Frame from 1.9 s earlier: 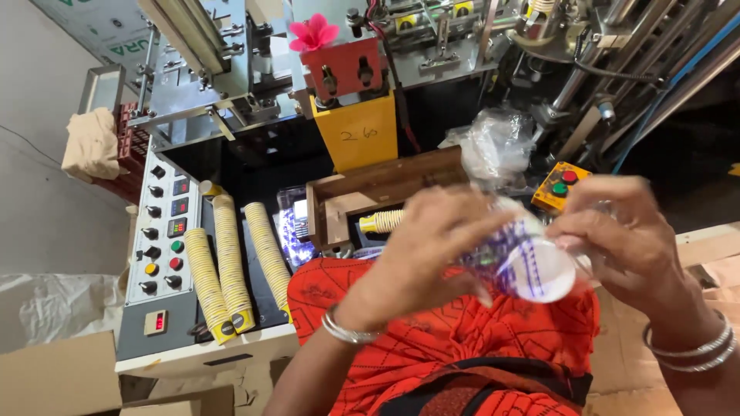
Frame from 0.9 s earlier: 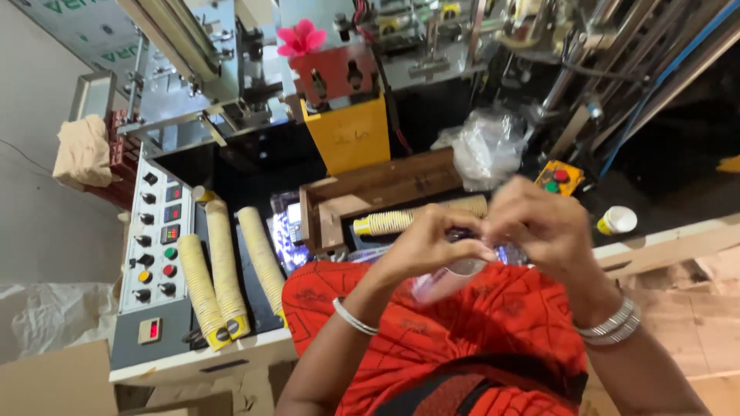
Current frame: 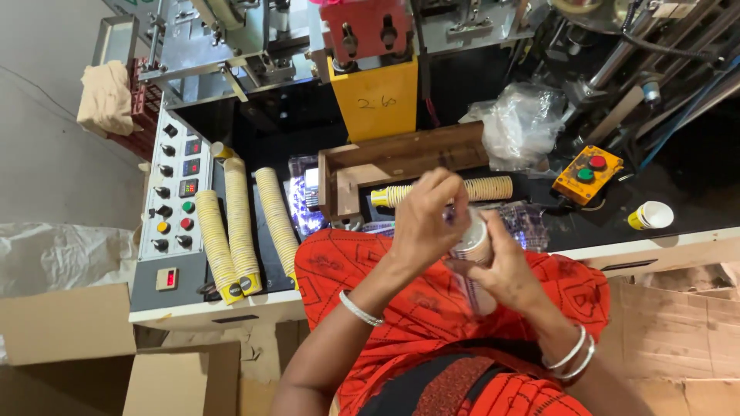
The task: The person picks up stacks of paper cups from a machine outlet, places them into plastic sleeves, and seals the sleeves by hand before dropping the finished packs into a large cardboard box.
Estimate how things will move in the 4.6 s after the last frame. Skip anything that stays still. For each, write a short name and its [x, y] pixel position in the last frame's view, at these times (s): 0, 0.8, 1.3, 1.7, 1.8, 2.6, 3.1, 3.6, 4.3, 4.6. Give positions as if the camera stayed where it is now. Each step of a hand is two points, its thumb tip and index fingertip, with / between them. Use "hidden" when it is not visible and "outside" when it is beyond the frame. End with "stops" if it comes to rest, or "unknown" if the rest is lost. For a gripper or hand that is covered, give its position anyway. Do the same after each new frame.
cup stack in printed plastic sleeve: [472, 263] [395, 317] [311, 304] outside outside hidden hidden hidden hidden hidden
long yellow paper cup stack: [445, 192] [445, 192] [445, 192] [440, 205] [445, 204] [371, 161] [368, 166] stops
left hand: [461, 214]/[454, 205] [403, 278]/[405, 265] [371, 327]/[368, 278] outside/[59, 405] [235, 275]/[235, 258] [373, 175]/[368, 146] [396, 171]/[418, 147] [396, 205]/[397, 189] [433, 252]/[430, 225] [440, 229]/[433, 223]
right hand: [447, 266]/[463, 216] [431, 271]/[439, 283] [361, 208]/[364, 211] [458, 218]/[461, 207] [496, 204]/[505, 197] [428, 168]/[436, 149] [422, 154]/[430, 149] [444, 204]/[454, 192] [473, 248]/[475, 247] [451, 240]/[459, 232]

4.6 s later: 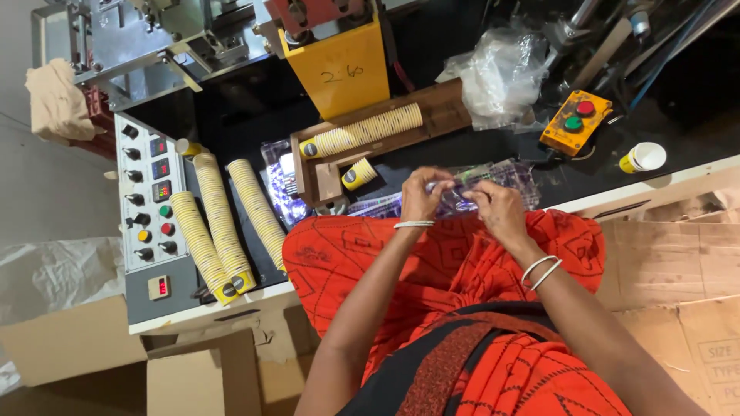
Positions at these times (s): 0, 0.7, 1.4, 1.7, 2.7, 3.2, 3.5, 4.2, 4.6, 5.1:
long yellow paper cup stack: [362, 132] [362, 132] [362, 132] [362, 132] [472, 264] [460, 264] [480, 270] [471, 269] [480, 209] [507, 244]
clear plastic sleeve with purple print: [462, 192] [456, 206] [455, 203] [451, 204] [432, 200] [404, 199] [472, 150] [477, 259] [470, 203] [510, 242]
left hand: [451, 186]/[444, 180] [446, 200]/[444, 197] [443, 206]/[439, 199] [428, 200]/[426, 202] [438, 186]/[433, 184] [412, 175]/[415, 163] [479, 179]/[480, 178] [478, 284]/[468, 281] [506, 223]/[502, 219] [485, 176]/[485, 159]
right hand: [463, 196]/[471, 187] [455, 217]/[466, 220] [456, 205]/[451, 194] [468, 179]/[469, 181] [469, 210]/[450, 205] [467, 211]/[439, 212] [477, 216]/[463, 196] [517, 319]/[512, 307] [524, 262]/[513, 249] [548, 238]/[543, 229]

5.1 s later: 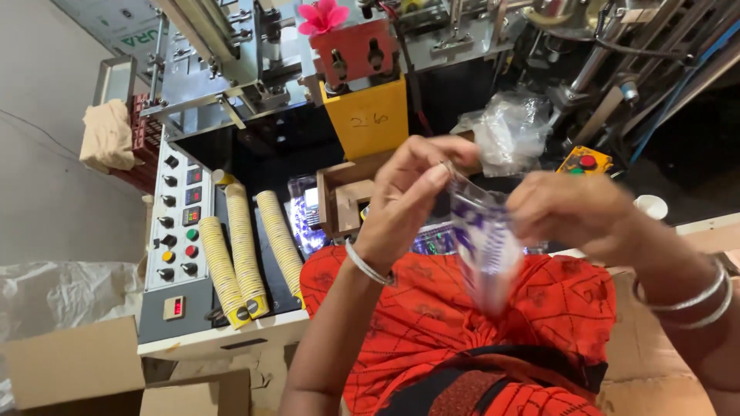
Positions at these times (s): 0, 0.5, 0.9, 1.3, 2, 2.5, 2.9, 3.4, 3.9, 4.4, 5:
long yellow paper cup stack: [486, 254] [494, 240] [513, 217] [542, 301] [483, 218] [491, 275] [477, 260] [445, 292] [375, 265] outside hidden
clear plastic sleeve with purple print: [483, 240] [493, 228] [506, 213] [540, 291] [482, 216] [485, 271] [474, 256] [455, 285] [409, 247] outside hidden
short yellow paper cup stack: [366, 194] [366, 194] [366, 194] [366, 194] [366, 194] [366, 194] [366, 194] [366, 194] [366, 194] [377, 218] [327, 192]
long yellow paper cup stack: [279, 243] [279, 243] [279, 243] [279, 243] [279, 243] [279, 243] [279, 243] [279, 243] [279, 243] [279, 243] [250, 286]
left hand: [458, 179]/[458, 166] [454, 193]/[460, 194] [454, 200]/[454, 175] [505, 295]/[497, 319] [472, 186]/[481, 204] [492, 229]/[495, 232] [470, 234]/[455, 228] [456, 247]/[442, 238] [406, 305]/[394, 258] outside [285, 355]/[292, 350]
right hand: [517, 238]/[512, 230] [575, 199]/[552, 192] [538, 204]/[524, 188] [524, 227]/[530, 217] [531, 216]/[514, 201] [512, 216]/[506, 208] [475, 260]/[482, 199] [473, 246]/[474, 241] [444, 191]/[447, 212] [388, 211]/[403, 198] [244, 226]/[232, 200]

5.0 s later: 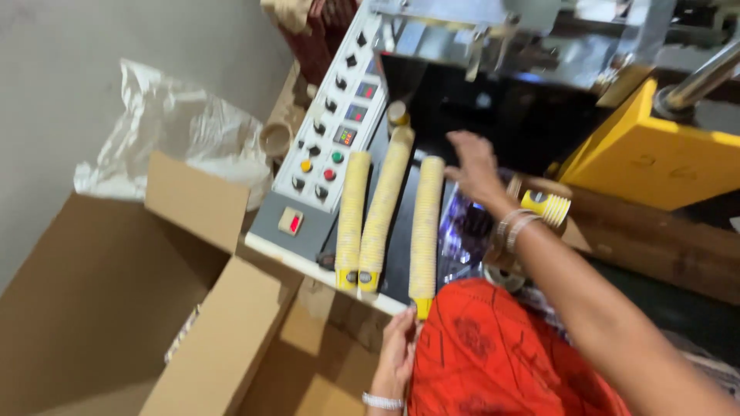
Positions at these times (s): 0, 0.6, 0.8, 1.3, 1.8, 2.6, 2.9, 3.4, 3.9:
short yellow paper cup stack: [546, 207] [546, 207] [546, 207] [553, 170] hidden hidden hidden hidden hidden
long yellow paper cup stack: [425, 235] [675, 252] [737, 237] [695, 190] [662, 184] [674, 207] stops
clear plastic sleeve with purple print: hidden hidden hidden hidden hidden [698, 337] [717, 331] outside outside
short yellow paper cup stack: hidden hidden hidden hidden [718, 214] [597, 246] stops
left hand: [409, 312]/[415, 310] [584, 256]/[571, 232] [667, 249]/[658, 209] [660, 234]/[671, 214] [661, 219]/[722, 206] [600, 310]/[636, 293] [626, 322]/[665, 292] outside outside
right hand: [450, 171]/[456, 138] outside outside [725, 242]/outside [720, 229]/outside [738, 371]/outside outside outside outside

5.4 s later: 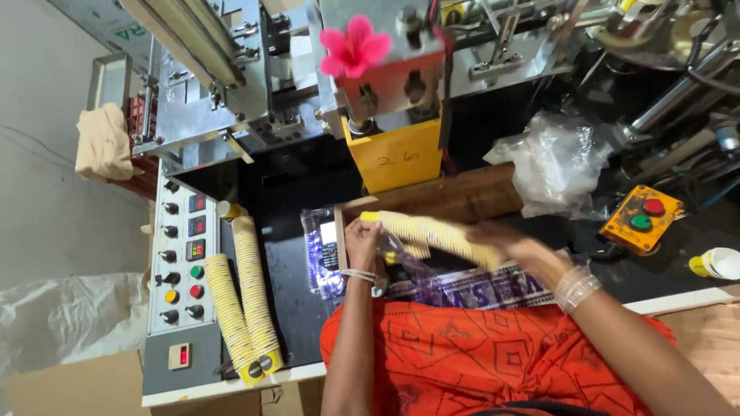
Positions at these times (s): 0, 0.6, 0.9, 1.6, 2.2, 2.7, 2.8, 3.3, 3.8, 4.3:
long yellow paper cup stack: [430, 235] [531, 377] outside [561, 391] [617, 325] outside outside outside outside outside
clear plastic sleeve with purple print: [405, 260] [462, 319] [559, 323] [557, 368] [626, 328] outside outside outside outside outside
left hand: [383, 224]/[380, 228] [442, 265]/[438, 264] [504, 246]/[504, 244] outside [641, 383]/[648, 372] [583, 316]/[580, 325] [555, 266]/[562, 281] [611, 377]/[602, 386] [541, 238]/[556, 275] [618, 342]/[613, 336]
right hand: [472, 241]/[475, 229] [502, 294]/[474, 296] [547, 319]/[505, 295] outside [608, 361]/[587, 334] [704, 342]/[704, 365] [721, 325]/[708, 340] [705, 335]/[699, 321] [643, 267]/[637, 257] [608, 307]/[604, 296]

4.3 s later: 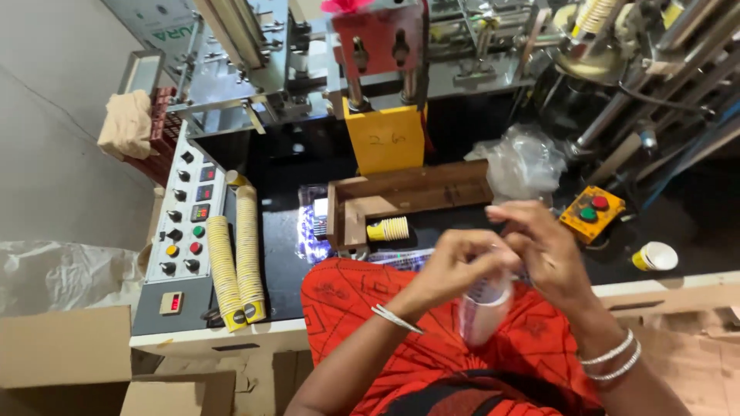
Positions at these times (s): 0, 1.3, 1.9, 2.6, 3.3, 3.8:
long yellow paper cup stack: [483, 306] [430, 342] [114, 396] outside outside hidden
clear plastic sleeve with purple print: [484, 300] [429, 336] [107, 396] outside outside hidden
short yellow paper cup stack: [388, 229] [388, 229] [430, 263] [376, 222] [345, 216] [345, 216]
long yellow paper cup stack: [247, 253] [247, 253] [247, 253] [247, 253] [183, 298] [454, 239]
left hand: [511, 272]/[511, 272] [414, 297]/[412, 290] [179, 399]/[196, 368] [278, 342]/[262, 349] [263, 384]/[239, 396] [389, 258]/[375, 241]
right hand: [508, 246]/[504, 237] [468, 314]/[472, 316] [426, 263]/[428, 236] [382, 241]/[410, 218] [241, 243]/[243, 223] [555, 246]/[565, 241]

